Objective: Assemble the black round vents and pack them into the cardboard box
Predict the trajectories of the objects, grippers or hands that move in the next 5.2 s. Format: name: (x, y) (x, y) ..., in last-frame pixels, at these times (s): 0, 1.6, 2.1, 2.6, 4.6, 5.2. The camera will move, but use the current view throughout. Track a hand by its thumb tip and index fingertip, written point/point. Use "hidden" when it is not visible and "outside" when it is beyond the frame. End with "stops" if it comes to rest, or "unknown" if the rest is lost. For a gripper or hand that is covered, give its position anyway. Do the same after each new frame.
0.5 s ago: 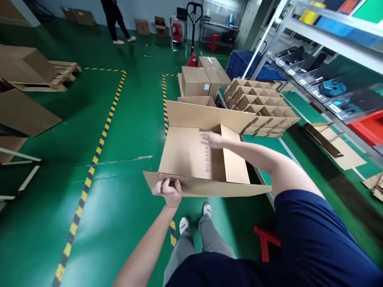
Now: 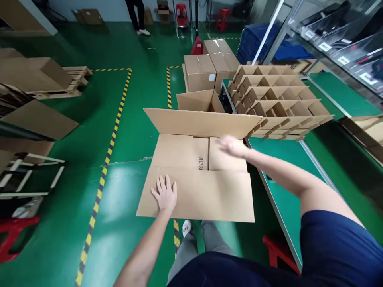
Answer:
large cardboard box: (200, 167) (199, 172) (198, 177) (182, 174) hidden (206, 171)
blue and orange tape dispenser: hidden (279, 167) (193, 154) (159, 168) (169, 169) (232, 175)
left hand: (171, 186)/(164, 178) (194, 164)/(186, 155) (195, 165)/(188, 156) (166, 179)/(172, 176) unknown

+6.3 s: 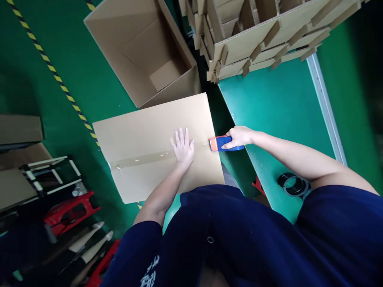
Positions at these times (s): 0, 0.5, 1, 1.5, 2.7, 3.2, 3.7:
large cardboard box: (159, 153) (163, 151) (159, 144) (167, 148) (165, 148) (167, 142) (158, 160)
blue and orange tape dispenser: (225, 143) (251, 138) (239, 151) (252, 162) hidden (231, 213) (223, 200)
left hand: (187, 143)/(181, 132) (208, 150)/(210, 141) (220, 152)/(217, 148) (245, 137)/(239, 142) (202, 85)/(199, 87) (204, 91)/(202, 92) (176, 152)/(176, 143)
right hand: (222, 149)/(229, 145) (247, 143)/(257, 140) (216, 139)/(221, 143) (252, 169)/(248, 164) unknown

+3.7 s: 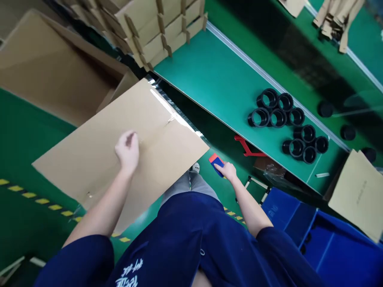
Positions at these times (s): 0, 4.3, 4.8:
large cardboard box: (126, 151) (129, 166) (114, 184)
left hand: (140, 132)/(138, 129) (122, 226)/(127, 219) (119, 227)/(129, 221)
right hand: (214, 162)/(220, 167) (37, 148)/(48, 143) (29, 166)/(64, 160)

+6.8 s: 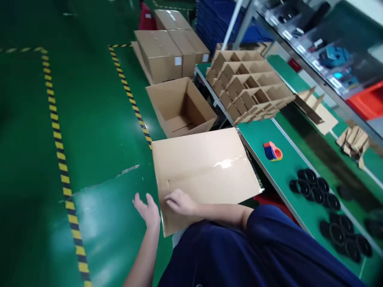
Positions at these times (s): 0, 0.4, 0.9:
large cardboard box: (203, 171) (208, 167) (232, 165)
right hand: (169, 200)/(166, 205) (264, 197)/(258, 200) (259, 186)/(254, 185)

